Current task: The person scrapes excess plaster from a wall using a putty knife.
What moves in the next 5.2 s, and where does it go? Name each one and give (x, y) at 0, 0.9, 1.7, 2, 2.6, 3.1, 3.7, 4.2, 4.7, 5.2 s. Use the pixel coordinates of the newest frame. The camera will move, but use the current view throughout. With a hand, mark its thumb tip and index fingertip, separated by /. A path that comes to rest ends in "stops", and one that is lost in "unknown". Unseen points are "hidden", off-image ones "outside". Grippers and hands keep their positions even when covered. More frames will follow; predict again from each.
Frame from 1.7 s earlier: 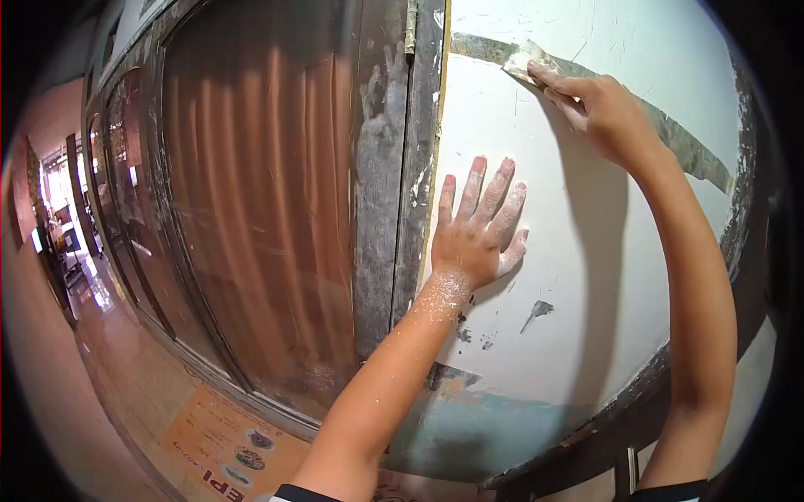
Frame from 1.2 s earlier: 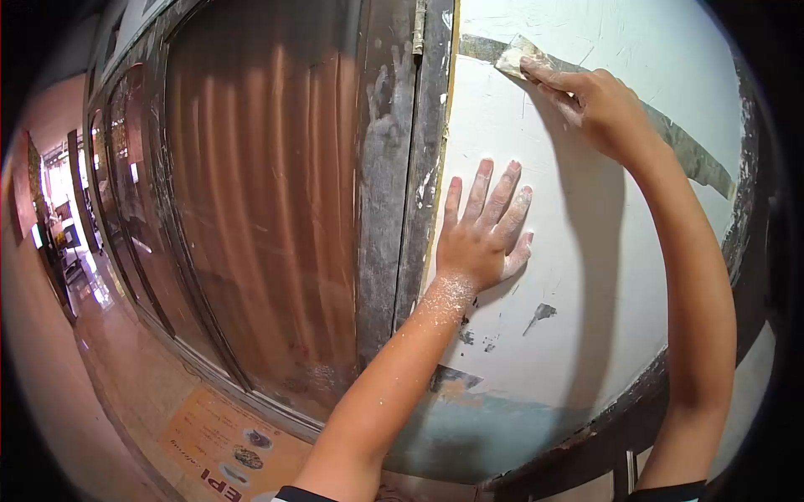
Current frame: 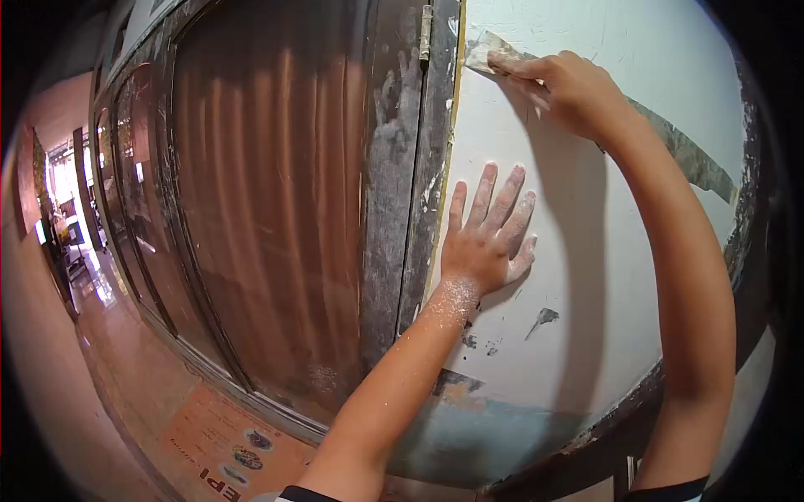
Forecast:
plaster-covered putty knife: (491, 55) (730, 170) (722, 213) (722, 203) (723, 208) (722, 205) (719, 209) (718, 206) stops
left hand: (526, 243)/(530, 194) (537, 231)/(542, 183) (655, 201)/(666, 152) stops
right hand: (526, 82)/(498, 67) (734, 193)/(729, 170) (723, 237)/(719, 220) (721, 225)/(719, 204) (722, 231)/(721, 208) (722, 228)/(719, 204) (720, 234)/(718, 211) (719, 230)/(714, 213) (716, 231)/(710, 217) (715, 223)/(708, 214)

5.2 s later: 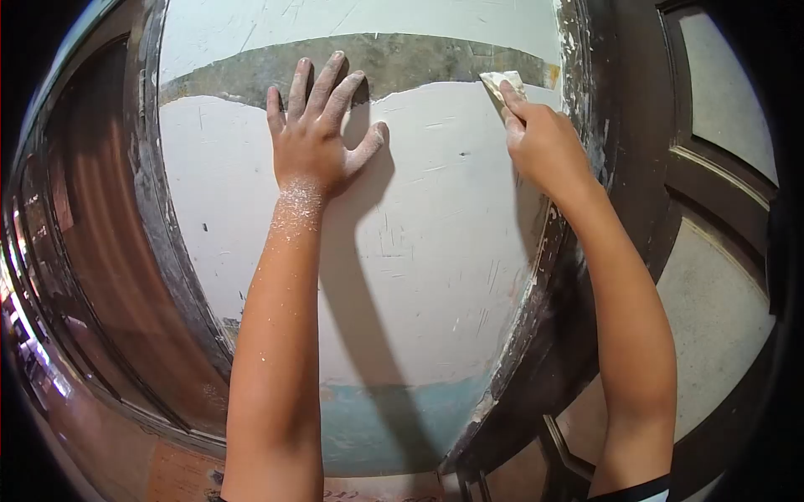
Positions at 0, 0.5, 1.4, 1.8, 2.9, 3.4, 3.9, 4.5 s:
plaster-covered putty knife: (504, 88) (498, 98) (493, 97) (486, 89) (474, 92) (470, 93) (470, 97) (464, 98)
right hand: (509, 113)/(504, 109) (504, 128)/(497, 110) (501, 130)/(493, 104) (495, 117)/(487, 105) (483, 124)/(476, 108) (483, 129)/(475, 120) (481, 139)/(474, 117) (472, 133)/(465, 107)

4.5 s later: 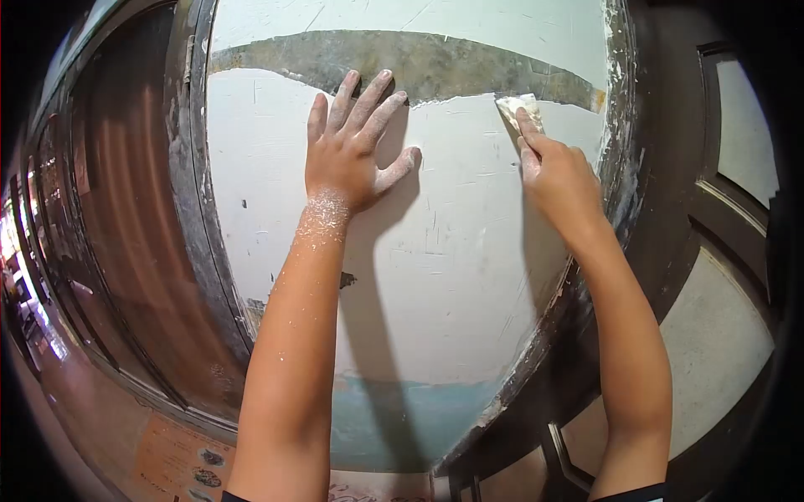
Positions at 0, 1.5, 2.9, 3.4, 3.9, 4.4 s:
plaster-covered putty knife: (520, 112) (504, 104) (494, 112) (489, 109) (481, 121) (475, 121)
left hand: (412, 148)/(402, 93) (409, 148)/(399, 95) (418, 171)/(393, 95) (350, 204)/(300, 98) (335, 238)/(300, 105) (334, 236)/(301, 103)
right hand: (526, 146)/(520, 120) (511, 138)/(504, 113) (496, 148)/(487, 124) (493, 148)/(487, 118) (481, 155)/(477, 131) (476, 154)/(474, 125)

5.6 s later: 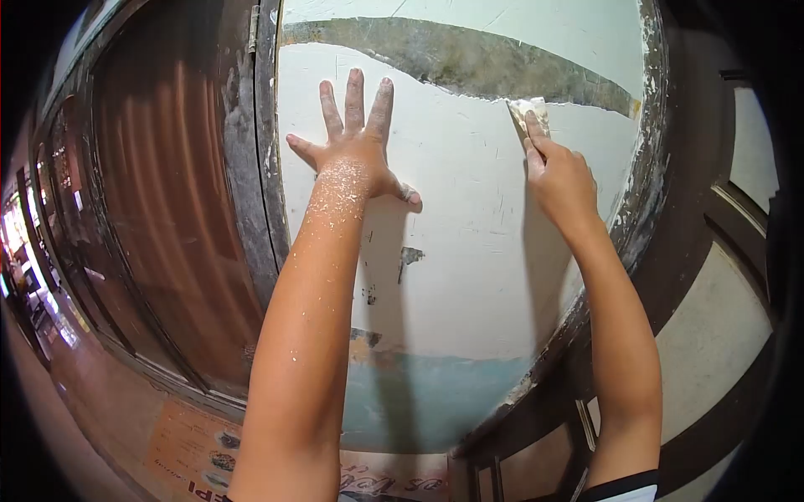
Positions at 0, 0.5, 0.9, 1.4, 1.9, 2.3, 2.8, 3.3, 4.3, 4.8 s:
plaster-covered putty knife: (529, 115) (525, 118) (520, 119) (513, 116) (502, 108) (497, 109) (491, 101) (482, 94) (456, 80) (443, 75)
right hand: (528, 146)/(524, 126) (526, 149)/(519, 136) (519, 150)/(514, 130) (515, 149)/(508, 123) (504, 144)/(496, 116) (501, 146)/(492, 114) (501, 135)/(489, 110) (500, 131)/(478, 103) (481, 112)/(456, 89) (469, 105)/(441, 85)

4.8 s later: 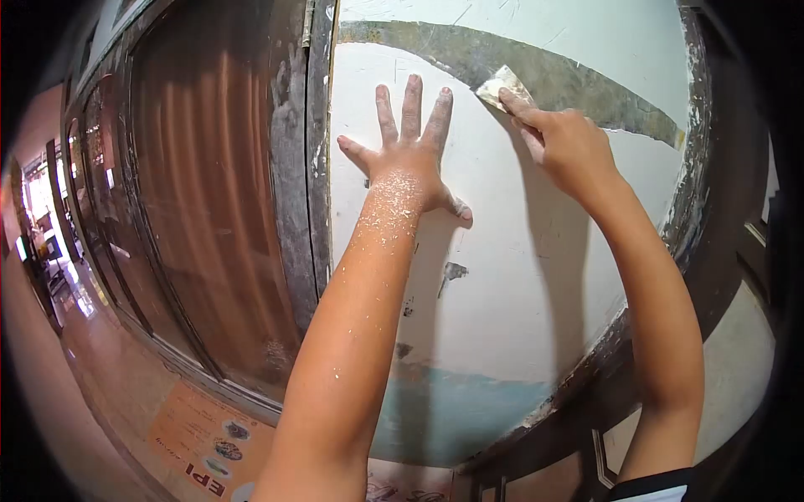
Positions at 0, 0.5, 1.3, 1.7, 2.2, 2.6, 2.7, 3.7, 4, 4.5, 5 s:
plaster-covered putty knife: (504, 90) (483, 77) (475, 71) (449, 54) (437, 50) (421, 41) (423, 42) (388, 34) (381, 33) (368, 33) (364, 32)
left hand: (458, 230)/(441, 95) (440, 250)/(416, 127) (431, 261)/(409, 136) (427, 260)/(411, 139) (416, 261)/(414, 146) (417, 262)/(417, 147) unknown
right hand: (528, 124)/(501, 100) (510, 110)/(483, 87) (496, 97)/(473, 80) (479, 83)/(457, 67) (464, 82)/(439, 58) (452, 69)/(433, 58) (452, 67)/(434, 57) (424, 53)/(405, 47) (417, 52)/(399, 45) (405, 49)/(382, 44) (396, 51)/(379, 45)

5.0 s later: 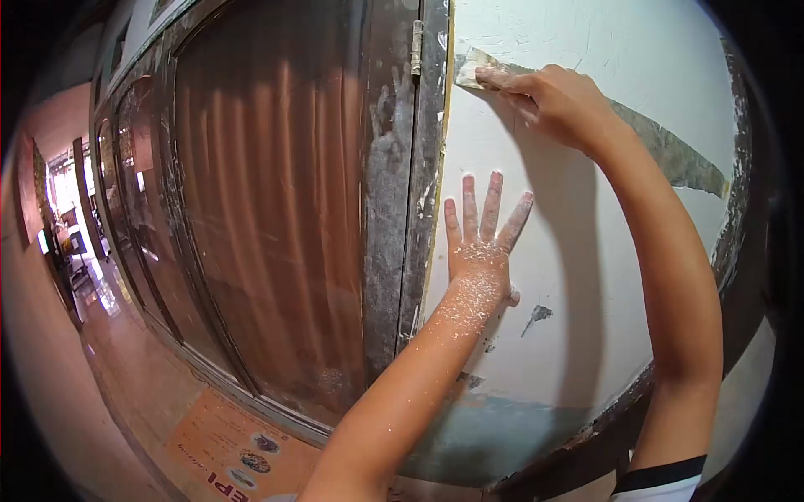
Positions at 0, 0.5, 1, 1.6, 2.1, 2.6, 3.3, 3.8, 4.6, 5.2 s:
plaster-covered putty knife: (481, 70) (587, 99) (593, 139) (632, 147) (644, 142) (641, 132) (636, 129) (626, 125) (620, 121) (621, 119)
left hand: (510, 304)/(522, 196) (542, 232)/(526, 174) (601, 164)/(574, 146) (622, 181)/(630, 158) (633, 169)/(641, 148) (636, 156)/(643, 133) (633, 154)/(637, 121) (620, 162)/(625, 123) (613, 165)/(618, 121) (618, 160)/(618, 114)
right hand: (516, 98)/(493, 86) (598, 136)/(594, 100) (612, 194)/(600, 191) (688, 162)/(699, 132) (691, 178)/(703, 148) (693, 179)/(704, 152) (693, 180)/(704, 155) (692, 181)/(702, 155) (685, 167)/(699, 148) (687, 167)/(700, 148)

